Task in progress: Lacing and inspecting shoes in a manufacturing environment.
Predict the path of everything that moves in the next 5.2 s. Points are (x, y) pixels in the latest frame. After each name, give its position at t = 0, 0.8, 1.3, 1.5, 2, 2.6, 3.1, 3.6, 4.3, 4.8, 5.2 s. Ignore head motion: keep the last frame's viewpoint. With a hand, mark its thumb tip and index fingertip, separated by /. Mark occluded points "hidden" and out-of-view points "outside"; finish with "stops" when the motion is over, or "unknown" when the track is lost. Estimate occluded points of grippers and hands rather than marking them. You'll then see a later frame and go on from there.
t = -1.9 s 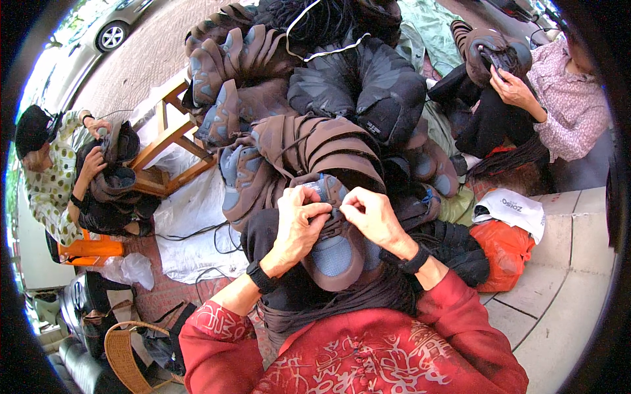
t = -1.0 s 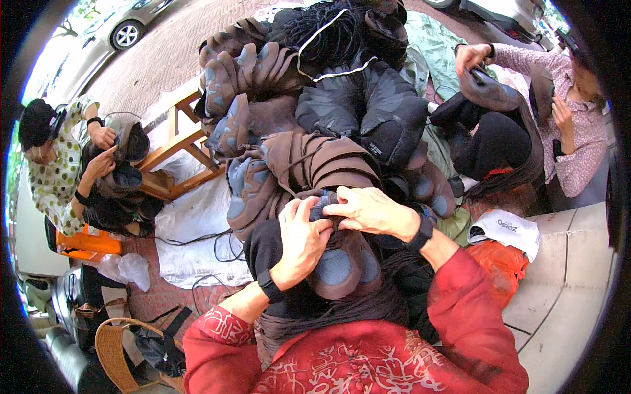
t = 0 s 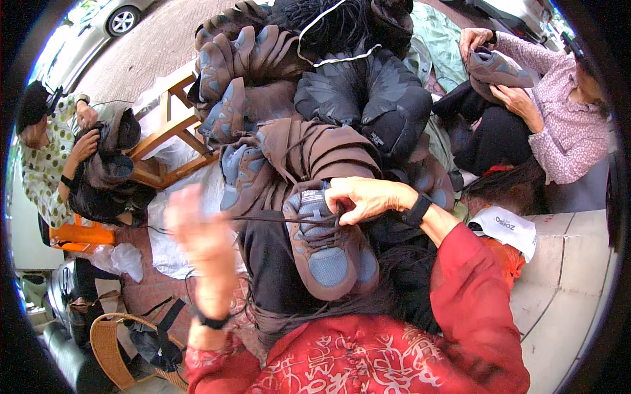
brown and blue shoe upper: (321, 239) (322, 240) (323, 239) (322, 239) (322, 238) (322, 239) (326, 251) (326, 251) (320, 250) (321, 248) (323, 245)
dark brown shoelace: (311, 223) (318, 224) (302, 225) (293, 226) (316, 222) (316, 224) (269, 249) (269, 280) (320, 270) (320, 264) (316, 255)
left hand: (216, 217)/(214, 219) (286, 224)/(278, 209) (200, 225)/(194, 218) (156, 236)/(152, 232) (291, 220)/(283, 199) (297, 237)/(295, 229) (258, 259)/(255, 264) (180, 271)/(177, 268) (295, 233)/(297, 236) (294, 225)/(296, 227) (294, 225)/(288, 217)
right hand: (344, 225)/(338, 211) (379, 208)/(376, 201) (351, 219)/(352, 213) (340, 226)/(340, 218) (331, 208)/(335, 201) (343, 195)/(346, 193) (279, 235)/(277, 228) (308, 294)/(316, 283) (308, 235)/(310, 222) (308, 228)/(304, 219) (304, 221)/(302, 217)

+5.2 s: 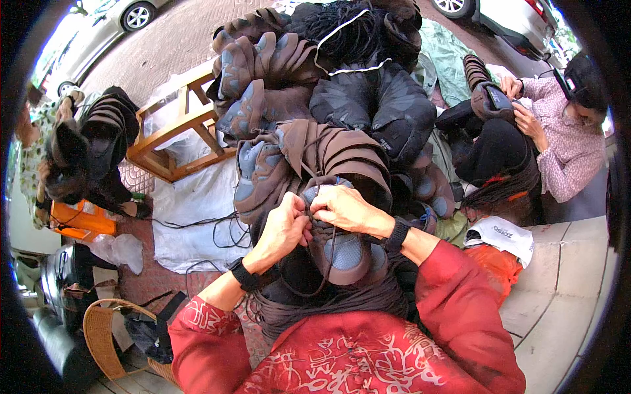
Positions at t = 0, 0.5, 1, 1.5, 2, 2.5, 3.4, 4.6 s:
dark brown shoelace: (327, 246) (328, 214) (328, 226) (324, 227) (326, 227) (330, 223) (338, 225) (335, 232)
left hand: (308, 217)/(303, 209) (303, 203)/(304, 195) (322, 179)/(324, 178) (317, 179)/(318, 177) (318, 206)/(316, 204) (322, 209)/(321, 204) (328, 215)/(326, 210) (323, 216)/(321, 209)
right hand: (318, 213)/(317, 210) (355, 184)/(356, 179) (345, 193)/(342, 186) (337, 204)/(334, 197) (338, 202)/(334, 197) (341, 207)/(339, 199) (347, 210)/(344, 203) (336, 218)/(332, 210)

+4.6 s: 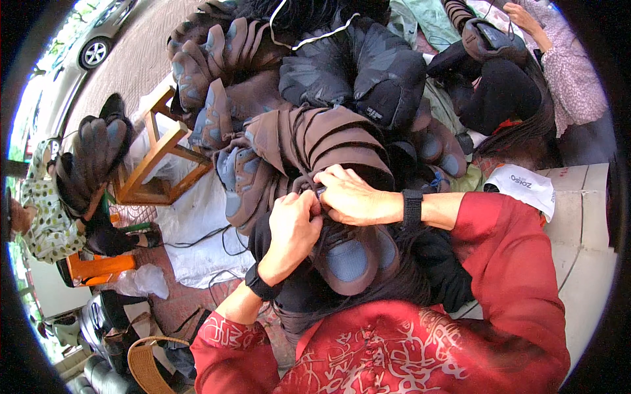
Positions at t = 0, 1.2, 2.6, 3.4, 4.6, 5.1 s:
dark brown shoelace: (335, 230) (334, 230) (327, 209) (334, 201) (326, 216) (331, 210)
left hand: (317, 216)/(313, 211) (314, 216)/(309, 208) (289, 212)/(292, 208) (287, 199)/(288, 191) (318, 186)/(316, 179) (327, 190)/(324, 183)
right hand: (333, 213)/(328, 205) (331, 215)/(322, 204) (379, 124)/(383, 121) (440, 133)/(436, 127) (349, 183)/(346, 179) (346, 190)/(344, 186)

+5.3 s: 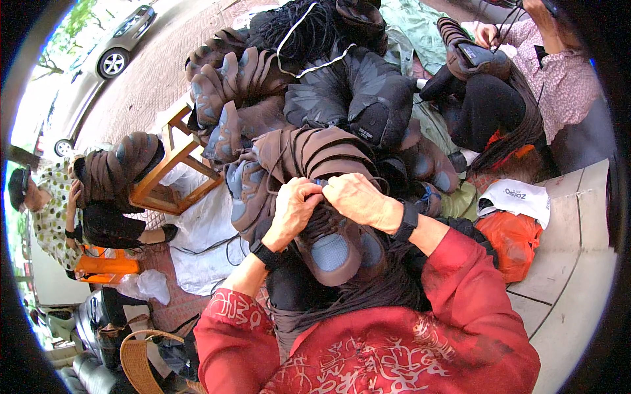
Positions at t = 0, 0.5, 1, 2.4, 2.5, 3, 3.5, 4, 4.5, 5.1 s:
brown and blue shoe upper: (328, 233) (325, 233) (322, 232) (326, 230) (325, 230) (324, 231) (325, 230) (322, 237) (318, 242) (315, 246)
dark brown shoelace: (322, 219) (318, 219) (297, 201) (315, 216) (314, 216) (313, 215) (315, 214) (301, 202) (290, 196) (290, 192)
left hand: (321, 197)/(320, 192) (315, 198)/(310, 195) (170, 185)/(170, 184) (293, 207)/(287, 211) (288, 208)/(282, 211) (284, 211)/(283, 216) (291, 202)/(289, 191) (260, 145)/(270, 145) (247, 132)/(261, 133) (281, 177)/(294, 153)
right hand: (332, 195)/(334, 193) (330, 192)/(316, 189) (316, 183)/(321, 188) (288, 192)/(300, 187) (288, 192)/(296, 189) (289, 187)/(294, 192) (293, 175)/(296, 184) (263, 115)/(271, 130) (236, 125)/(229, 119) (233, 127)/(244, 131)

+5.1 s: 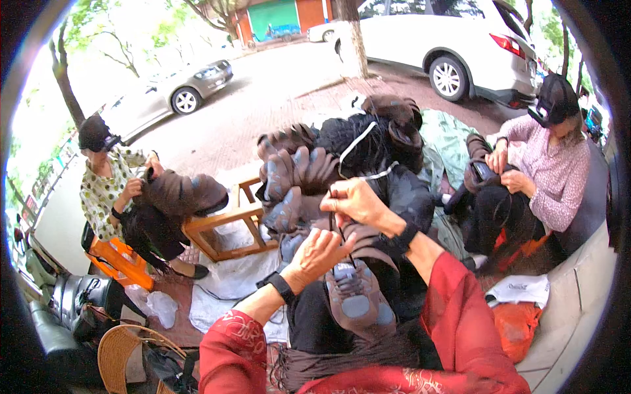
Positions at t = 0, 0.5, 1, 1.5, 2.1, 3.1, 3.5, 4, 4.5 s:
brown and blue shoe upper: (354, 295) (357, 302) (356, 302) (355, 294) (354, 300) (356, 297) (355, 298) (355, 295) (389, 264)
dark brown shoelace: (344, 258) (351, 281) (350, 273) (348, 273) (347, 277) (353, 277) (350, 276) hidden hidden
left hand: (337, 249)/(352, 235) (338, 242)/(341, 247) (350, 261)/(353, 263) (343, 255)/(346, 253) (341, 255)/(340, 254) (349, 268)/(349, 268) (356, 248)/(361, 246) (354, 362)/(360, 333) (354, 349)/(362, 318)
right hand: (323, 205)/(327, 210) (353, 274)/(358, 271) (349, 240)/(345, 243) (348, 254)/(344, 247) (349, 255)/(343, 253) (362, 242)/(360, 242) (358, 238)/(356, 239) (323, 273)/(333, 266) (380, 233)/(387, 240)

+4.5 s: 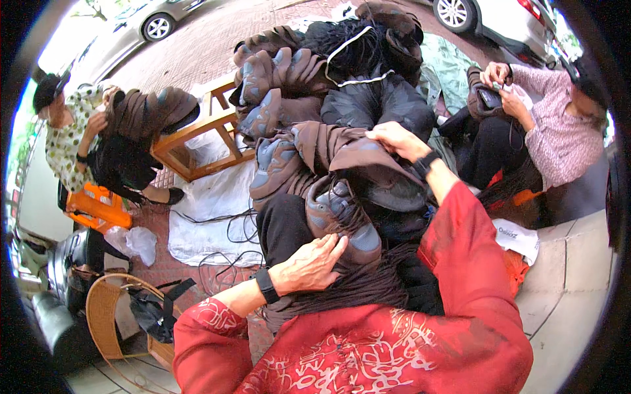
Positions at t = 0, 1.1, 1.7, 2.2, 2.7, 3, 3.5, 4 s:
brown and blue shoe upper: (377, 175) (362, 191) (366, 169) stops
left hand: (338, 275)/(346, 238) (350, 158)/(365, 148) (324, 216)/(321, 201) (304, 210)/(297, 199) (312, 224)/(302, 201) (307, 219)/(300, 200) (309, 227)/(301, 200) (317, 234)/(302, 200)
right hand: (367, 138)/(375, 147) (379, 177)/(369, 181) (348, 205)/(343, 200) (344, 195)/(346, 197) (349, 201)/(350, 190) (350, 198)/(349, 191) (353, 223)/(354, 196) (353, 230)/(356, 195)

